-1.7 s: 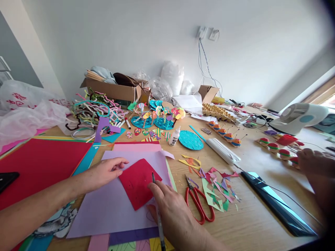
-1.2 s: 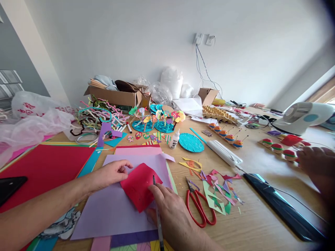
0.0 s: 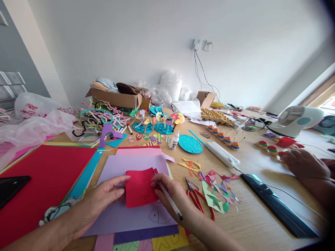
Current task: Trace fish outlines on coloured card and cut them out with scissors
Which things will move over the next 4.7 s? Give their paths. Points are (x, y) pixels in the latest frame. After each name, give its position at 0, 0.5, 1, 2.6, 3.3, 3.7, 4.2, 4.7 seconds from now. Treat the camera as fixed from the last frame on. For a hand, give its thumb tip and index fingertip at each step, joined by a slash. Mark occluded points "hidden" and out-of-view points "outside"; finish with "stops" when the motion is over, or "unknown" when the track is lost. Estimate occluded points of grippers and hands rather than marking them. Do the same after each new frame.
small red card: (141, 188) (141, 185) (133, 198) (140, 187) stops
clear pen with black cap: (168, 196) (163, 191) (169, 191) (158, 175) (159, 171) (156, 177) stops
left hand: (128, 187)/(131, 177) (126, 178)/(135, 177) (109, 188)/(126, 186) (122, 217)/(130, 217) (119, 185)/(135, 189) (120, 188)/(136, 187) (120, 190)/(136, 187) (119, 191)/(136, 188)
right hand: (160, 193)/(153, 186) (159, 187)/(152, 181) (157, 184)/(152, 177) (157, 169)/(150, 166) (147, 165)/(144, 171) (147, 176)/(144, 175) (146, 177)/(141, 176) (146, 177)/(141, 176)

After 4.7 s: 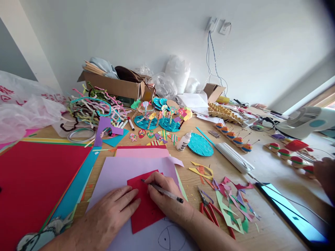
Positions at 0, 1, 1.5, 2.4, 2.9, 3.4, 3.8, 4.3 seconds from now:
right hand: (152, 188)/(146, 186) (155, 188)/(150, 187) (152, 187)/(146, 185) (156, 187)/(150, 187) (154, 188)/(148, 187) (158, 193)/(152, 194) (159, 193)/(152, 194) (153, 192)/(147, 192)

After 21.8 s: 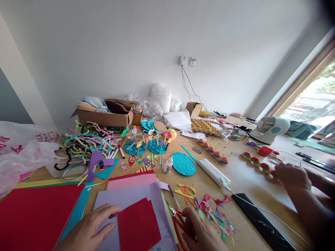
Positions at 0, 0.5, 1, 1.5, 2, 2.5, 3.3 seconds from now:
small red card: (139, 226) (139, 226) (139, 226) (141, 235) (140, 233) (135, 189) (117, 180)
red-handled scissors: (180, 223) (184, 217) (170, 212) (159, 198) (153, 196) (163, 180) (152, 181)
left hand: (112, 222)/(123, 213) (117, 218)/(127, 206) (118, 222)/(127, 213) (122, 222)/(130, 212) (123, 219)/(131, 215) unknown
right hand: (191, 236)/(181, 219) (185, 223)/(183, 219) (170, 217)/(172, 216) (163, 206)/(164, 206) (156, 206)/(158, 201) (151, 185)/(155, 181) (138, 183)/(144, 184)

